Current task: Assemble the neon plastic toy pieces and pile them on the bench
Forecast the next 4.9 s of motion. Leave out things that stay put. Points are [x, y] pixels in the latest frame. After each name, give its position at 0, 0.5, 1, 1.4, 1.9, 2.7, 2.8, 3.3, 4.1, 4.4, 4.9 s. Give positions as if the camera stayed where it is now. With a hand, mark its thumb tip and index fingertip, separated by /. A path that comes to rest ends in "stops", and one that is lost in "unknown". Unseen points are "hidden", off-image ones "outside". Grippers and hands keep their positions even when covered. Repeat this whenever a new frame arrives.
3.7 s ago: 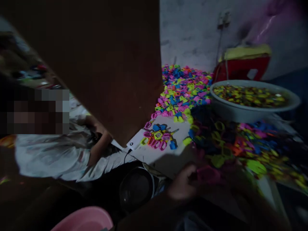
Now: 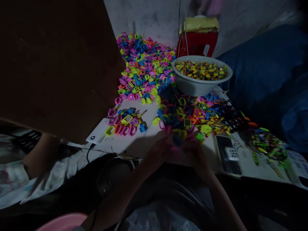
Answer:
pink plastic toy shell: [175, 148] [175, 153] [172, 158] [172, 161] [130, 123] hidden hidden hidden hidden hidden hidden
pink plastic toy shell: hidden hidden hidden [169, 146] [169, 146] [170, 149] [170, 154] [171, 160] [130, 128] hidden hidden
left hand: [171, 151]/[175, 147] [176, 156]/[175, 148] [182, 167]/[176, 149] [179, 169]/[176, 157] [137, 126]/[131, 118] [176, 159]/[172, 146] [176, 162]/[174, 147] [178, 167]/[177, 153] [136, 130]/[132, 122] [160, 134]/[162, 126] [175, 150]/[172, 146]
right hand: [189, 154]/[186, 147] [184, 169]/[181, 165] [188, 166]/[186, 161] [182, 168]/[182, 171] [203, 148]/[198, 145] [191, 157]/[189, 153] [187, 160]/[185, 156] [186, 165]/[184, 164] [197, 147]/[196, 141] [196, 147]/[193, 144] [203, 154]/[205, 152]

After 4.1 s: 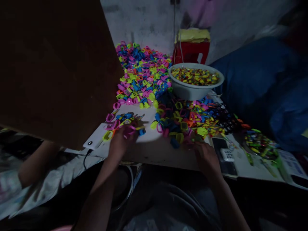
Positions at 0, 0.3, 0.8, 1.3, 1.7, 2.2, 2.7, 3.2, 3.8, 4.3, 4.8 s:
blue plastic toy shell: [175, 143] [175, 143] [171, 147] [165, 148] [165, 157] [165, 160] [165, 164] [163, 159] [146, 136] [141, 126] hidden
left hand: [135, 133]/[131, 126] [159, 138]/[160, 129] [173, 153]/[171, 149] [164, 149]/[163, 142] [176, 168]/[172, 152] [174, 168]/[170, 156] [171, 171]/[168, 164] [170, 161]/[169, 160] [151, 138]/[147, 136] [145, 124]/[142, 114] [161, 125]/[156, 117]
right hand: [195, 149]/[194, 143] [194, 149]/[191, 146] [201, 155]/[202, 154] [174, 178]/[171, 176] [183, 164]/[179, 156] [179, 167]/[175, 164] [175, 172]/[172, 170] [173, 166]/[172, 166] [200, 139]/[202, 135] [214, 126]/[214, 125] [211, 124]/[212, 123]

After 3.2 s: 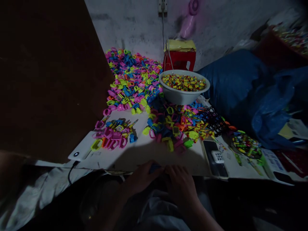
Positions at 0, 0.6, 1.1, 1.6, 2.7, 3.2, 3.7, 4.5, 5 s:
blue plastic toy shell: [154, 168] [136, 145] [131, 135] hidden hidden hidden hidden hidden hidden
left hand: [162, 169]/[161, 168] [143, 146]/[139, 144] [137, 132]/[133, 121] [153, 131]/[148, 123] [155, 132]/[149, 125] stops
right hand: [166, 175]/[165, 175] [191, 144]/[193, 139] [204, 130]/[204, 129] [201, 128]/[202, 126] [208, 124]/[209, 123] [191, 127]/[191, 127] [190, 129]/[189, 126] [195, 122]/[197, 120] [192, 122]/[193, 119]

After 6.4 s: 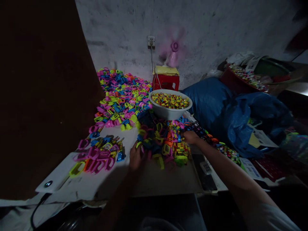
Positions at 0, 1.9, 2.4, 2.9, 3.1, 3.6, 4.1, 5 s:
pink plastic toy shell: hidden hidden [151, 167] [154, 185] [155, 184] [156, 192] [150, 192] [149, 194]
right hand: [182, 140]/[182, 137] [190, 166]/[189, 161] [190, 161]/[190, 162] [165, 192]/[160, 184] [167, 196]/[163, 190] [175, 193]/[170, 190] [169, 189]/[165, 185] [164, 195]/[163, 191]

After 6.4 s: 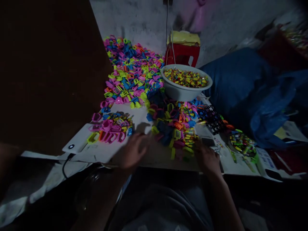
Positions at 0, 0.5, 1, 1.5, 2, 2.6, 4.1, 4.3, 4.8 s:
neon yellow plastic toy shell: hidden [170, 150] [162, 165] [160, 175] [156, 172] [108, 128] [80, 124] stops
blue plastic toy shell: hidden hidden hidden hidden hidden hidden [164, 155] [164, 156] [159, 163]
left hand: [148, 144]/[148, 137] [170, 155]/[169, 153] [167, 172]/[165, 157] [170, 179]/[167, 165] [168, 173]/[162, 165] [117, 127]/[108, 118] [162, 157]/[161, 149] [164, 158]/[161, 151] [168, 170]/[166, 152]
right hand: [197, 151]/[195, 144] [195, 150]/[192, 148] [175, 166]/[176, 162] [175, 176]/[178, 173] [169, 177]/[168, 181] [190, 144]/[188, 140] [168, 163]/[167, 161] [170, 167]/[169, 161] [173, 166]/[173, 161]

